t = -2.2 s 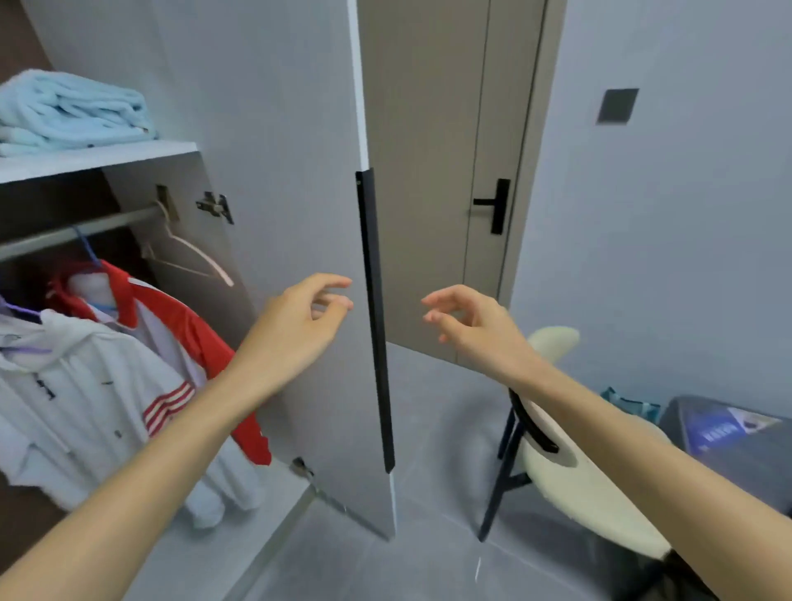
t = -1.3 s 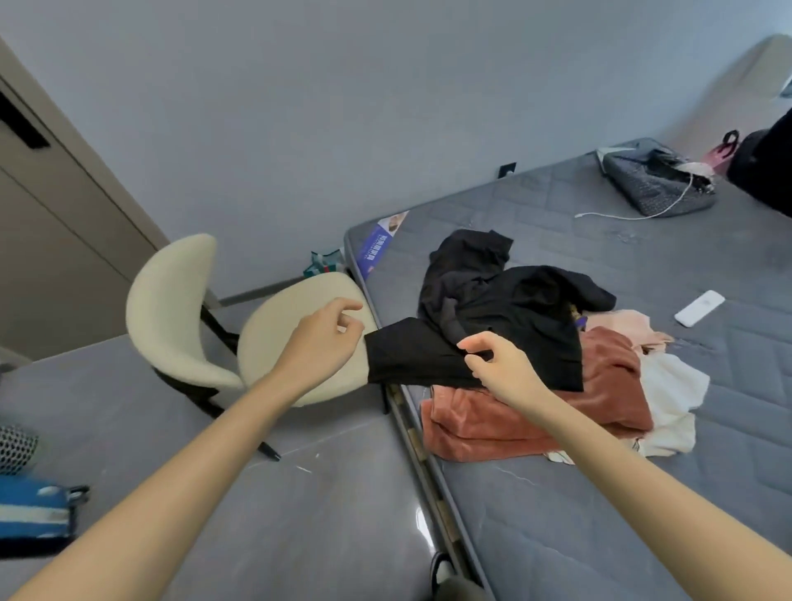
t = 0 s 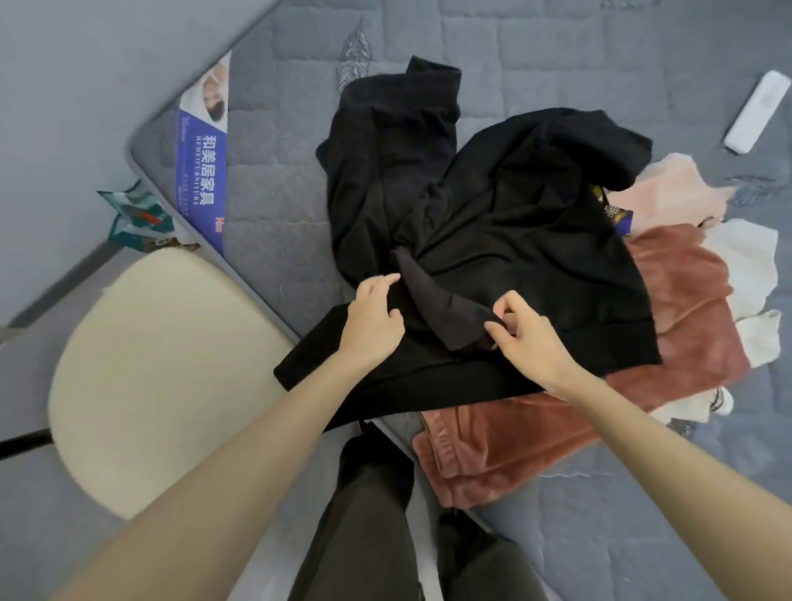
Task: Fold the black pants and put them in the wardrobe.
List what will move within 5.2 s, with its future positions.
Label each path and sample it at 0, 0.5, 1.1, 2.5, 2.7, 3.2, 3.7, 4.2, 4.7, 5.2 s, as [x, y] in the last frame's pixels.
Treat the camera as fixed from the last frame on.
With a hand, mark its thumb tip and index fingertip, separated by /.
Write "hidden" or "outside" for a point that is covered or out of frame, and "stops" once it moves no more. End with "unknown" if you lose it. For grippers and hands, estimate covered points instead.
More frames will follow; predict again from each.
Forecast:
black shorts with yellow print: [390, 198] [431, 241] [412, 287] [362, 497] outside outside hidden hidden hidden hidden
left hand: [395, 308]/[396, 269] [473, 335]/[472, 322] [385, 304]/[366, 293] [263, 583]/[276, 577] outside unknown
right hand: [487, 324]/[498, 323] [610, 412]/[607, 402] [495, 323]/[480, 310] [400, 371]/[272, 357] [388, 559]/[351, 554] outside outside unknown

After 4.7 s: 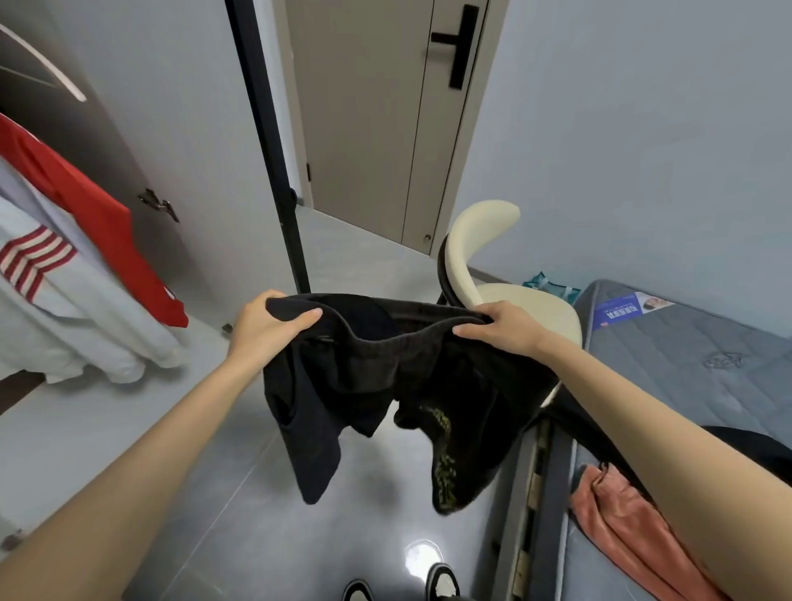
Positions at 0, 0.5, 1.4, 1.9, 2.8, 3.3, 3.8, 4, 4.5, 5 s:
black shorts with yellow print: [396, 372] [429, 421] [519, 422] [561, 427] [521, 419] [553, 441] [635, 260] [675, 184] [594, 272] [554, 318]
left hand: [319, 307]/[296, 307] [378, 396]/[378, 381] [530, 329]/[514, 339] [559, 317]/[534, 354] [533, 316]/[529, 327] [531, 346]/[520, 341] [625, 186]/[611, 179] [659, 124]/[644, 124] [558, 278]/[559, 266] [527, 329]/[527, 321]
right hand: [454, 326]/[459, 330] [522, 338]/[505, 335] [572, 381]/[582, 392] [609, 397]/[621, 403] [590, 385]/[609, 387] [620, 404]/[631, 370] [693, 230]/[714, 214] [737, 168]/[744, 160] [619, 305]/[627, 296] [580, 358]/[586, 346]

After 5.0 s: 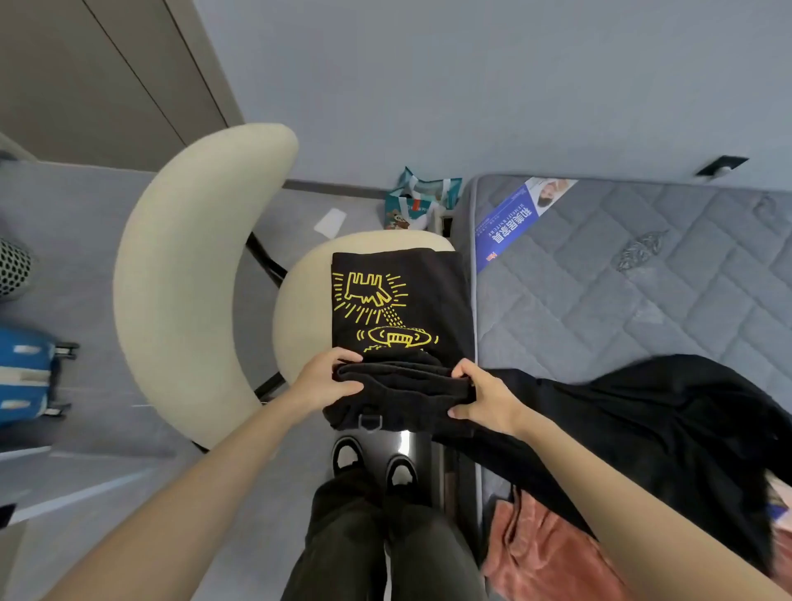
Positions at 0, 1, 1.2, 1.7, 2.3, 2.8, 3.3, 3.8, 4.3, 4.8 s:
black shorts with yellow print: [401, 341] [397, 346] [396, 348] [395, 337] [389, 350] [380, 360] [377, 366] [388, 438] outside outside
left hand: [361, 385]/[361, 358] [360, 385]/[350, 375] [411, 431]/[393, 375] [371, 409]/[379, 383] [356, 336]/[321, 336] [334, 362]/[318, 380] [335, 366]/[316, 394] [326, 448]/[321, 471] outside unknown
right hand: [451, 413]/[456, 388] [453, 369]/[459, 346] [415, 424]/[416, 369] [439, 388]/[421, 378] [416, 326]/[449, 299] [421, 327]/[436, 313] [405, 324]/[423, 324] [401, 383]/[416, 377] [279, 557]/[295, 526] outside

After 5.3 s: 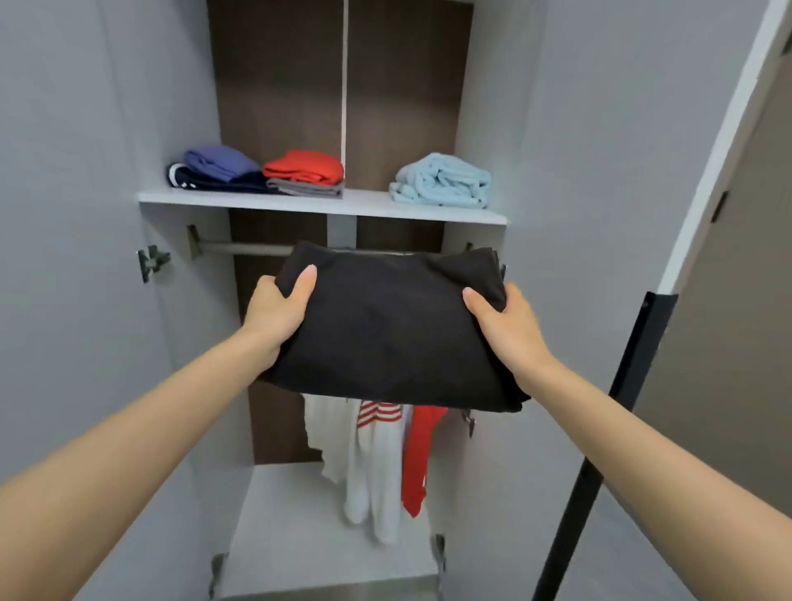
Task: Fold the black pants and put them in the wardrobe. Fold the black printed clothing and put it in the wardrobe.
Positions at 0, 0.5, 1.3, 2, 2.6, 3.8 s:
black shorts with yellow print: [394, 328] [366, 183] [399, 126] [437, 159] [435, 161] [419, 142]
left hand: [309, 262]/[294, 280] [303, 124]/[290, 145] [359, 87]/[355, 89] [447, 137]/[452, 141] [445, 138]/[450, 139] [556, 231]/[592, 222]
right hand: [466, 286]/[471, 289] [422, 147]/[430, 156] [434, 101]/[452, 81] [450, 136]/[468, 118] [443, 162]/[450, 152] [632, 260]/[624, 256]

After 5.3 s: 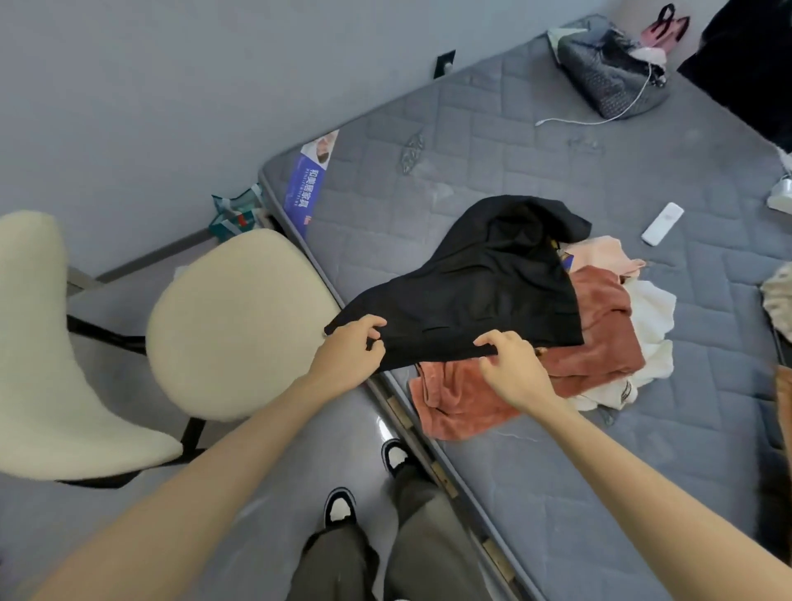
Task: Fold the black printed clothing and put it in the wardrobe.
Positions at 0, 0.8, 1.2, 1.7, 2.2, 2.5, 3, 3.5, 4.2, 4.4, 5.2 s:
black sweatshirt with bear-print sleeve: [483, 285] [478, 288] [476, 278] [476, 265] [257, 125] outside [215, 63] [322, 271] [340, 316] [335, 309] [290, 277]
left hand: [378, 340]/[384, 319] [452, 360]/[434, 321] [411, 326]/[419, 306] [308, 351]/[316, 339] [11, 60]/[23, 18] outside [42, 115]/[59, 54] [257, 389]/[273, 341] [317, 428]/[307, 388] [282, 380]/[265, 352] [163, 308]/[152, 314]
right hand: [485, 360]/[476, 343] [493, 334]/[488, 314] [515, 324]/[501, 314] [464, 320]/[443, 298] outside outside [337, 1]/outside [428, 311]/[403, 300] [423, 381]/[414, 369] [384, 341]/[376, 337] [213, 290]/[196, 277]

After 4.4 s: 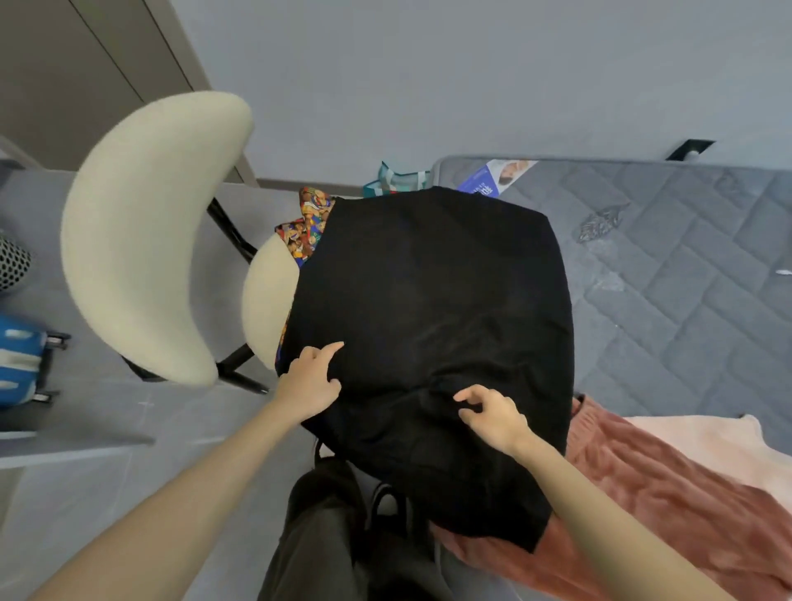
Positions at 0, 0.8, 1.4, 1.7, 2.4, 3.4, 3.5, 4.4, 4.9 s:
black sweatshirt with bear-print sleeve: [431, 341] [404, 277] [376, 261] [408, 284] [429, 295] [434, 300] [435, 294] [442, 314] [443, 287]
left hand: [336, 376]/[339, 337] [284, 236]/[274, 235] [291, 205]/[293, 207] [344, 272]/[353, 262] [381, 261]/[403, 251] [361, 212]/[367, 202] [349, 199]/[350, 184] [468, 250]/[475, 227] [495, 229]/[491, 239]
right hand: [460, 409]/[453, 397] [332, 246]/[326, 226] [344, 252]/[334, 232] [410, 234]/[408, 228] [465, 213]/[459, 211] [522, 264]/[540, 255] [529, 252]/[547, 238] [546, 275]/[562, 292] [505, 272]/[481, 269]

